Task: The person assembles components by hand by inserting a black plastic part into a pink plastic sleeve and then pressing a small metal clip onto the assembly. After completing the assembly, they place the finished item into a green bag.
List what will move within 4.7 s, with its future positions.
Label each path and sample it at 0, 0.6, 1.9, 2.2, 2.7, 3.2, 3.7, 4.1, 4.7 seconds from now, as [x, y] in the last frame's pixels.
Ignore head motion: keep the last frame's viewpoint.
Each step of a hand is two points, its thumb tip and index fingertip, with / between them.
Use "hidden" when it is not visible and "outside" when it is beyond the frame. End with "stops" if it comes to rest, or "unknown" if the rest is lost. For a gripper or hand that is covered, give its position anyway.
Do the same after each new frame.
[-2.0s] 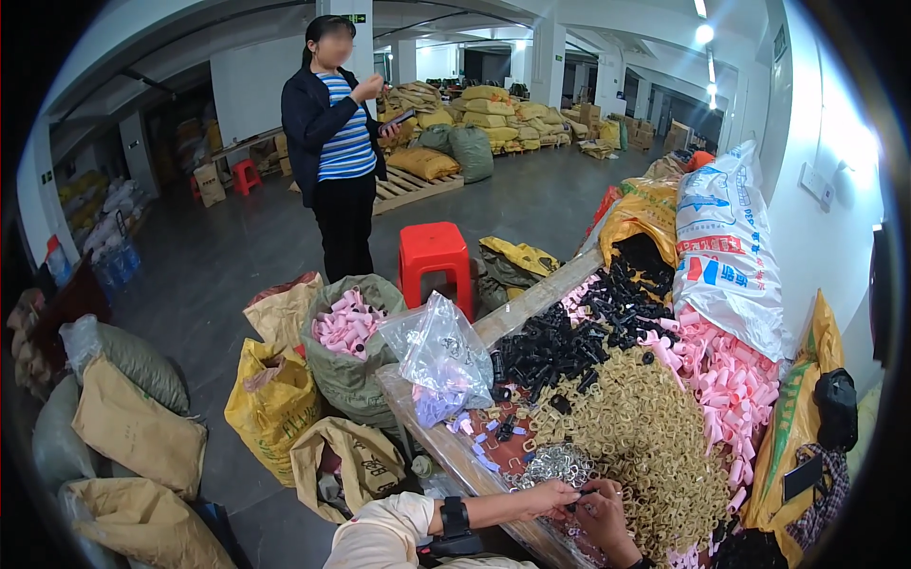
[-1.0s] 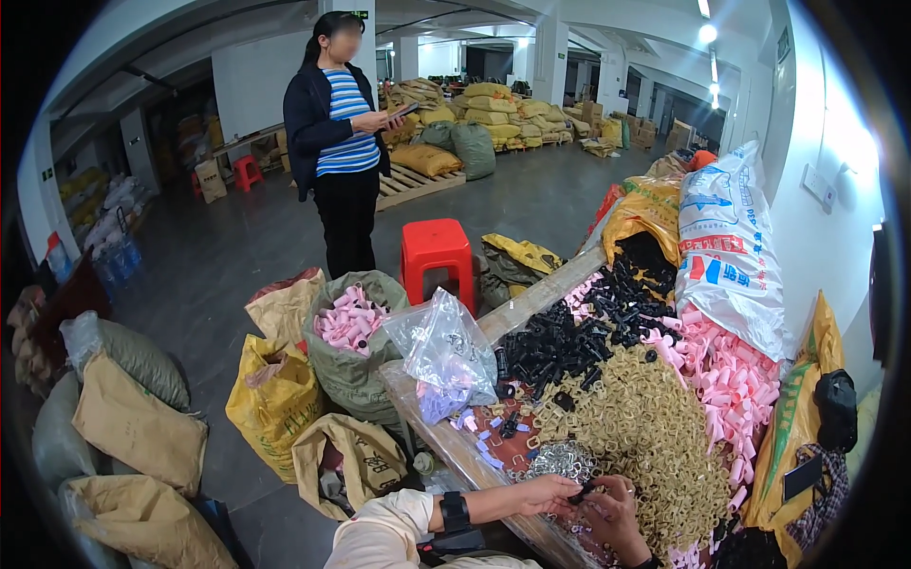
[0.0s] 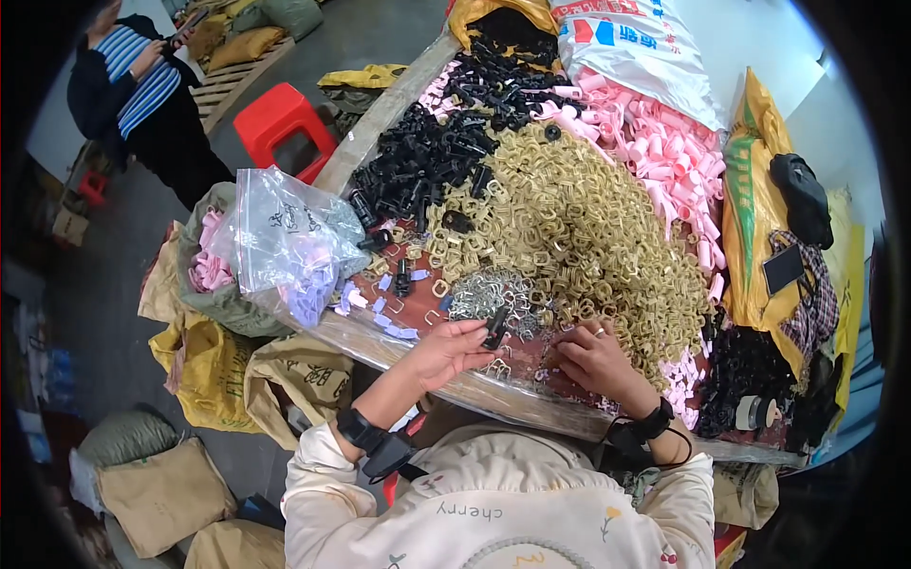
black plastic part: [497, 327] [469, 331] [465, 331] [467, 331] [489, 319] [502, 317] [520, 324] [521, 328] [520, 332]
small metal clip: hidden hidden hidden hidden [502, 325] [513, 321] [533, 324] hidden hidden
left hand: [481, 331]/[499, 326] [454, 337]/[473, 332] [451, 337]/[469, 331] [454, 338]/[471, 331] [474, 327]/[490, 321] [491, 325]/[507, 320] [507, 332]/[518, 325] [501, 336]/[514, 333] [505, 342]/[515, 337]
right hand: [568, 360]/[564, 347] [501, 360]/[488, 342] [503, 328]/[508, 321] [504, 321]/[511, 321] [506, 329]/[507, 329] [523, 326]/[522, 327] [538, 329]/[540, 327] [536, 344]/[538, 338] [528, 349]/[538, 343]

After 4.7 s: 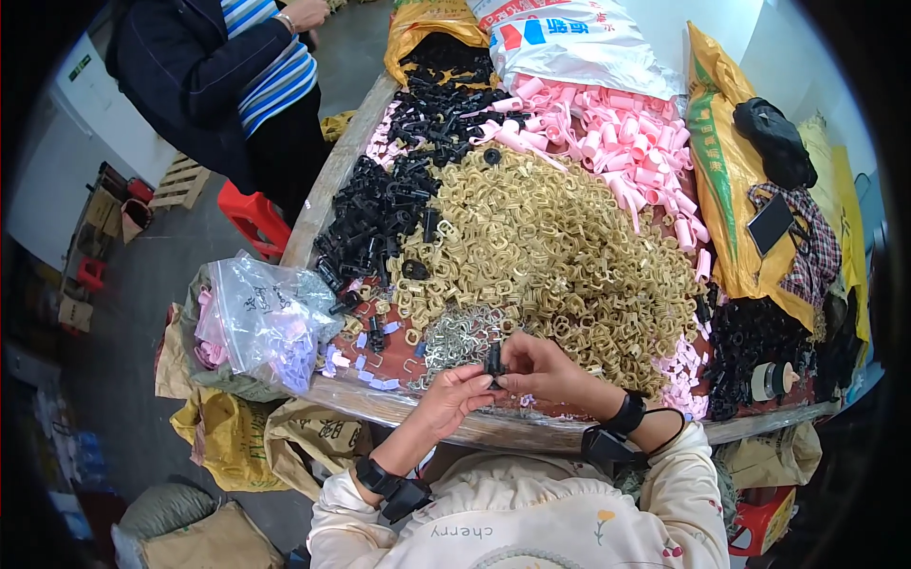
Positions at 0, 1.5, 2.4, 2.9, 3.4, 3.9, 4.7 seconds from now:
black plastic part: [494, 364] [461, 348] [439, 366] [419, 366] [353, 367] [330, 377] [333, 391]
tan plastic ring piece: hidden [463, 358] hidden hidden [354, 374] [331, 385] [334, 398]
left hand: [483, 377]/[493, 369] [451, 361]/[461, 352] [430, 369]/[440, 367] [413, 374]/[425, 366] [344, 380]/[356, 369] [322, 390]/[334, 380] [327, 405]/[337, 394]
right hand: [502, 380]/[511, 373] [469, 354]/[474, 353] [437, 362]/[446, 370] [415, 367]/[428, 368] [429, 353]/[423, 343] [377, 364]/[369, 352] [355, 368]/[351, 359]

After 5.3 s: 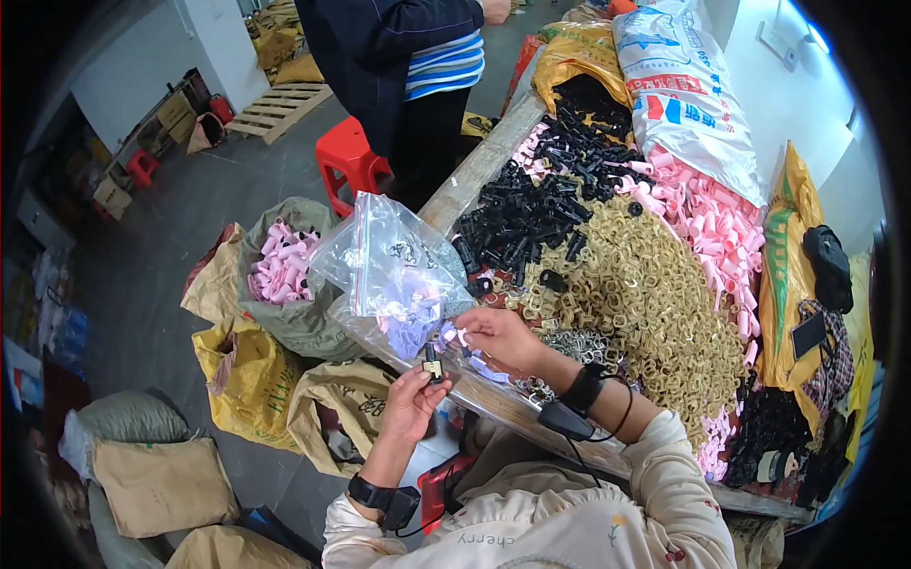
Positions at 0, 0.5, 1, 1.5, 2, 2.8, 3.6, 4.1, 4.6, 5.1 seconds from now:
black plastic part: [433, 363] [486, 350] [590, 364] [649, 356] [624, 341] [614, 341] [641, 381] [672, 384] [667, 376] hidden
pink plastic sleeve: hidden hidden hidden hidden hidden [742, 300] [663, 397] [679, 391] [676, 387] [673, 386]
tan plastic ring piece: [433, 370] [484, 359] hidden hidden hidden hidden hidden hidden hidden hidden
small pink plastic tab: [461, 334] [505, 359] [593, 357] [639, 360] [618, 345] [608, 344] hidden hidden [666, 372] hidden
left hand: [423, 375]/[432, 365] [477, 363]/[483, 355] [575, 360]/[584, 358] [638, 353]/[642, 357] [620, 338]/[620, 342] [607, 340]/[609, 334] [649, 386]/[644, 378] [663, 367]/[659, 356] [664, 387]/[664, 356] [660, 391]/[662, 358]
right hand: [468, 338]/[461, 328] [511, 357]/[504, 355] [603, 368]/[607, 352] [660, 369]/[671, 349] [729, 324]/[733, 315] [738, 303]/[739, 296] [667, 387]/[659, 376] [678, 401]/[679, 357] [671, 413]/[669, 349] [674, 409]/[670, 362]

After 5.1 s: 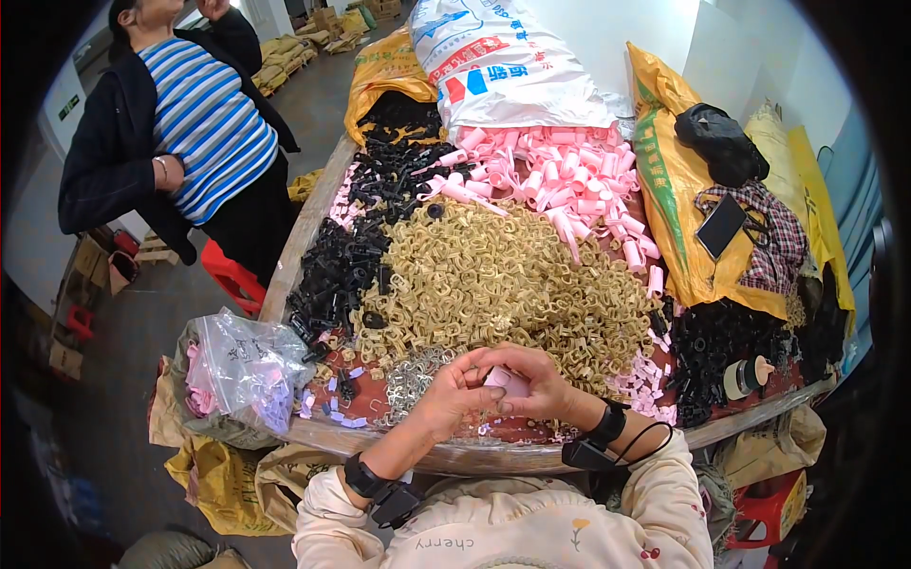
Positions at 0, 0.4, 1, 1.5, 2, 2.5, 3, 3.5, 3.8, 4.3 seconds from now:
pink plastic sleeve: [507, 383] [510, 388] [506, 389] [508, 385] [689, 440] hidden hidden hidden hidden hidden
left hand: [497, 391]/[499, 352] [501, 394]/[499, 353] [499, 394]/[498, 356] [506, 393]/[506, 362] [572, 423]/[576, 389] [574, 418]/[580, 394] [565, 361]/[568, 340] [544, 340]/[549, 346] [536, 342]/[542, 343] [549, 375]/[553, 358]
right hand: [497, 413]/[482, 363] [500, 416]/[489, 369] [493, 417]/[485, 374] [495, 409]/[498, 355] [677, 446]/[687, 421] [700, 478]/[707, 467] [660, 378]/[666, 373] [647, 372]/[650, 368] [664, 377]/[663, 373] [623, 370]/[624, 362]

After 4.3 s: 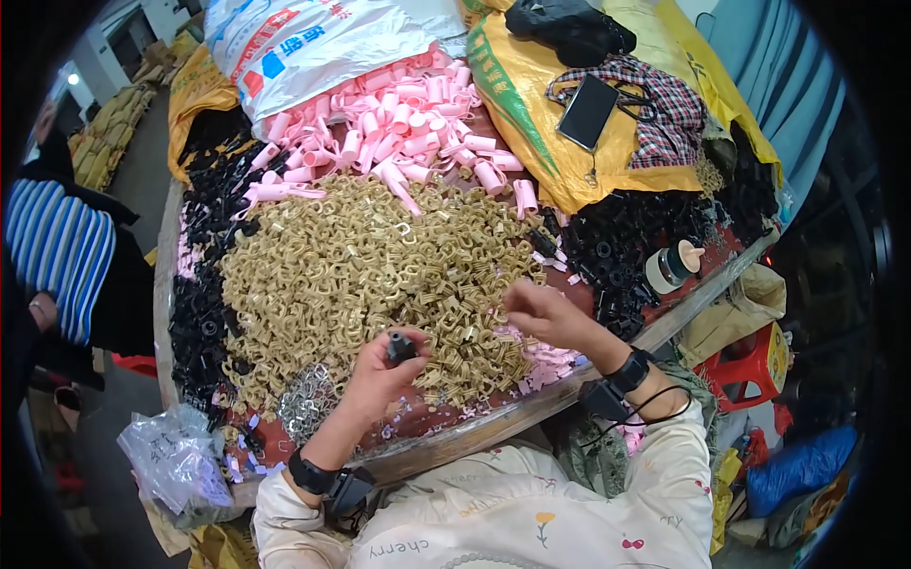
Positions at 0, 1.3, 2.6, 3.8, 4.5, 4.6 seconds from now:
black plastic part: [400, 349] [364, 359] [345, 380] [301, 398] [304, 382] [303, 383]
left hand: [422, 358]/[420, 337] [360, 354]/[375, 341] [336, 388]/[353, 381] [295, 415]/[304, 407] [293, 395]/[304, 387] [294, 396]/[306, 387]
right hand: [514, 315]/[511, 306] [394, 359]/[392, 352] [356, 392]/[350, 386] [334, 396]/[336, 392] [318, 385]/[325, 384] [321, 387]/[327, 388]

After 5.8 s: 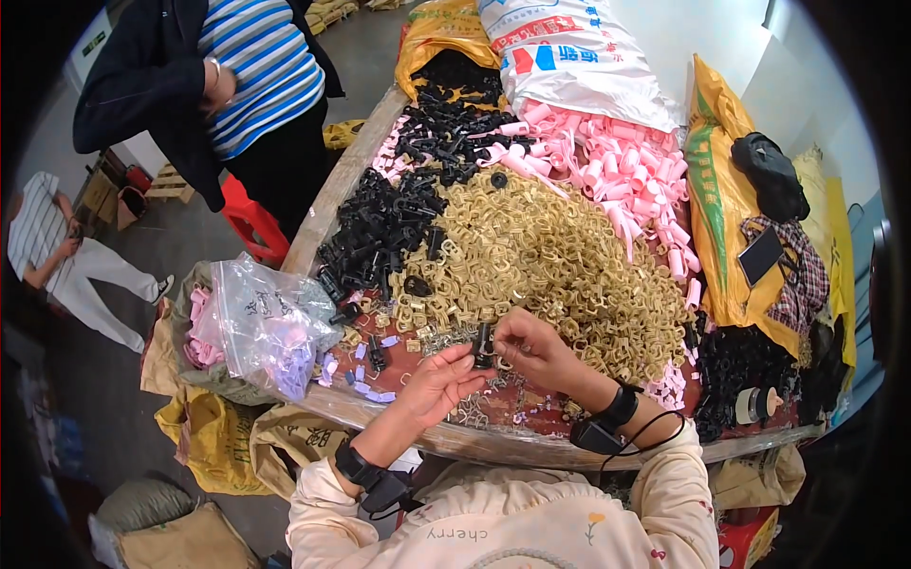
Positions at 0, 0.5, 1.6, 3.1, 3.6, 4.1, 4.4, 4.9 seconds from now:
black plastic part: [484, 347] [485, 356] [483, 352] [513, 351] [551, 360] [545, 370] [545, 372] [555, 337]
tan plastic ring piece: hidden hidden [497, 358] [510, 356] [549, 369] [539, 376] [542, 372] [549, 347]
small pink plastic tab: hidden hidden hidden hidden [629, 364] [545, 373] [547, 364] [550, 344]
left hand: [464, 358]/[479, 345] [468, 366]/[482, 356] [470, 365]/[478, 357] [500, 355]/[509, 355] [539, 368]/[546, 359] [532, 375]/[542, 368] [532, 369]/[545, 367] [541, 336]/[551, 346]
right hand: [498, 346]/[502, 344] [499, 365]/[503, 361] [501, 356]/[499, 361] [663, 380]/[666, 377] [635, 363]/[629, 355] [560, 381]/[555, 370] [555, 372]/[555, 357] [601, 285]/[604, 279]

